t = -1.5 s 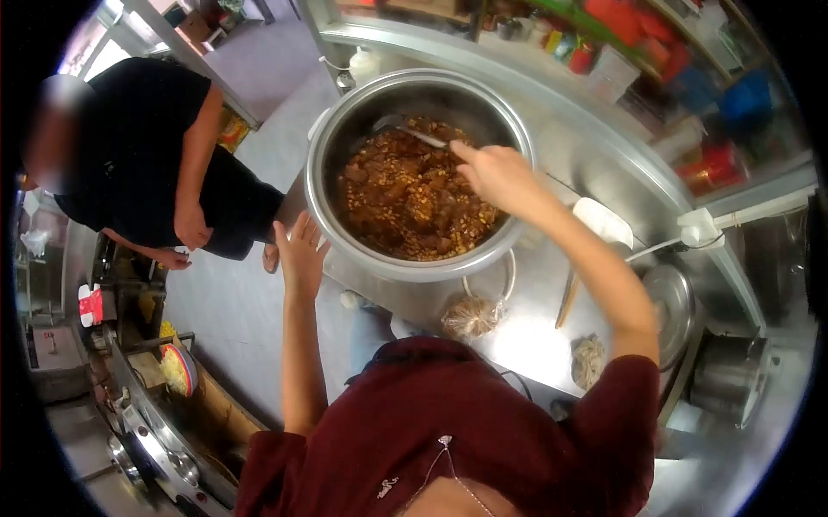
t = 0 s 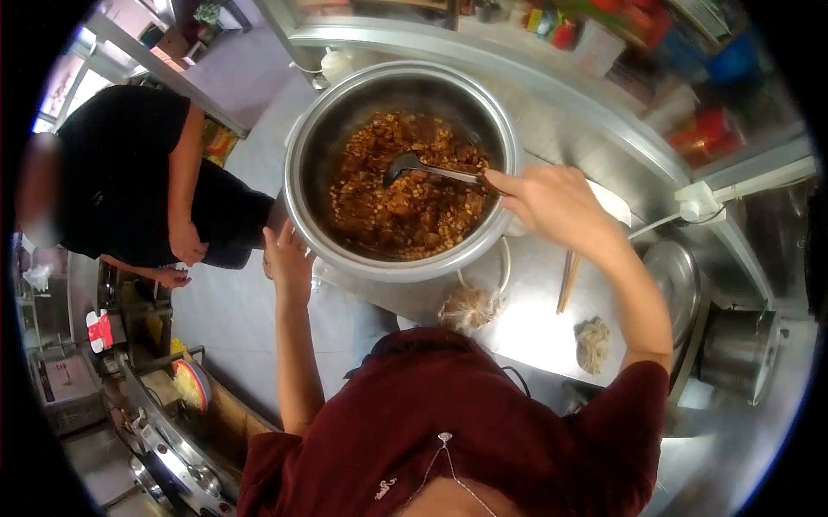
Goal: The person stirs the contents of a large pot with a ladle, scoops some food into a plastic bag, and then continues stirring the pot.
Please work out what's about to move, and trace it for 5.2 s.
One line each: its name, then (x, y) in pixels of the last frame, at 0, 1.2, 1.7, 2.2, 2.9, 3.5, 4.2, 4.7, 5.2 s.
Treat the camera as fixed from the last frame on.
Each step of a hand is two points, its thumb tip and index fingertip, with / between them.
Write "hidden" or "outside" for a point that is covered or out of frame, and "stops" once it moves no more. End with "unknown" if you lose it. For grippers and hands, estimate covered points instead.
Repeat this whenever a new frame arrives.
metal ladle with dark handle: (442, 172) (463, 152) (482, 164) (467, 197) (408, 171) (436, 137) (402, 172) (349, 200) (372, 195)
left hand: (264, 229)/(297, 216) (260, 234)/(289, 223) (254, 251)/(281, 237) (251, 260)/(277, 244) (249, 271)/(273, 255) (250, 286)/(270, 271) (214, 330)/(227, 313) (197, 321)/(211, 305) (201, 308)/(215, 292)
right hand: (506, 208)/(492, 181) (523, 182)/(514, 162) (542, 192)/(529, 173) (536, 212)/(524, 194) (465, 188)/(450, 165) (469, 159)/(461, 135) (413, 174)/(425, 172) (390, 228)/(393, 206) (423, 238)/(418, 206)

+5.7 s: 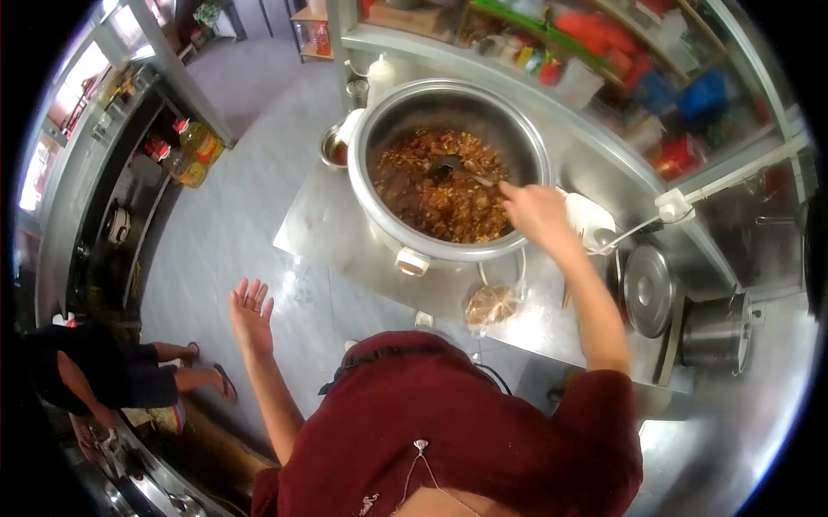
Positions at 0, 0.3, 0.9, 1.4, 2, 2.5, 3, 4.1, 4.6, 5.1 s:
metal ladle with dark handle: (479, 178) (495, 181) (433, 209) (421, 188) (468, 187) (485, 197) (457, 178) (456, 180) (449, 184) (464, 181)
left hand: (231, 291)/(246, 278) (234, 290)/(248, 277) (204, 355)/(214, 339) (207, 413)/(214, 397) (197, 381)/(204, 364) (209, 307)/(225, 292) (219, 304)/(235, 289) (232, 291)/(250, 278) (236, 284)/(254, 271) (232, 283)/(251, 270)
right hand: (511, 200)/(506, 185) (536, 215)/(530, 196) (475, 217)/(466, 198) (426, 186)/(420, 170) (503, 195)/(495, 175) (529, 235)/(527, 213) (498, 208)/(494, 189) (490, 212)/(488, 194) (485, 214)/(481, 198) (505, 211)/(502, 193)

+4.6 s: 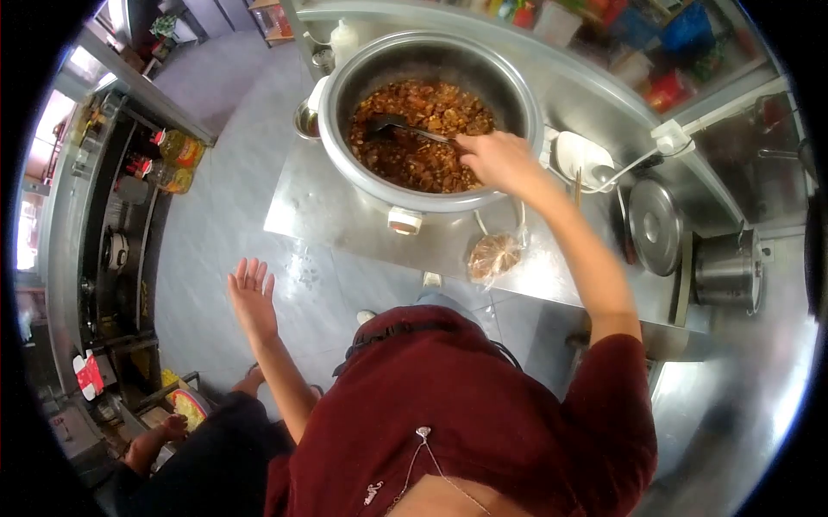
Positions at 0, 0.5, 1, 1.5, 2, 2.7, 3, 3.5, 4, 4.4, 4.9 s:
metal ladle with dark handle: (426, 133) (441, 128) (482, 95) (516, 125) (497, 101) (511, 135) (516, 142) (516, 218) hidden hidden hidden
left hand: (227, 277)/(244, 260) (224, 277)/(242, 259) (228, 269)/(246, 252) (227, 272)/(245, 256) (234, 263)/(252, 249) (256, 295)/(269, 280) (262, 352)/(270, 333) (294, 485)/(294, 467) (310, 504)/(308, 488) (313, 511)/(310, 495) outside/(321, 506)
right hand: (470, 159)/(463, 142) (490, 152)/(485, 134) (517, 130)/(512, 114) (561, 145)/(553, 132) (542, 126)/(536, 113) (562, 159)/(552, 141) (559, 162)/(548, 143) (532, 240)/(534, 218) (519, 283)/(527, 263) (512, 306)/(518, 281) (513, 285)/(516, 261)

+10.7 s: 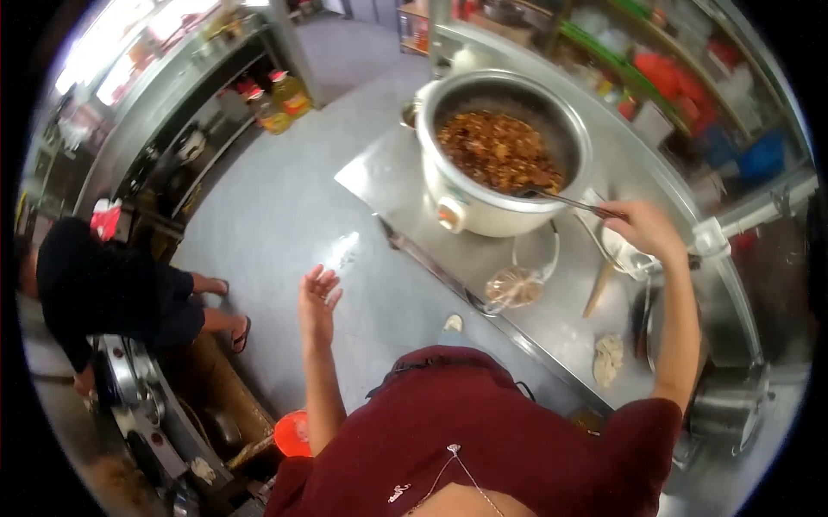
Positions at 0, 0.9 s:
metal ladle with dark handle: (569, 202) (531, 148)
left hand: (303, 277)/(322, 267) (316, 190)/(333, 190)
right hand: (613, 225)/(605, 208) (564, 174)/(558, 158)

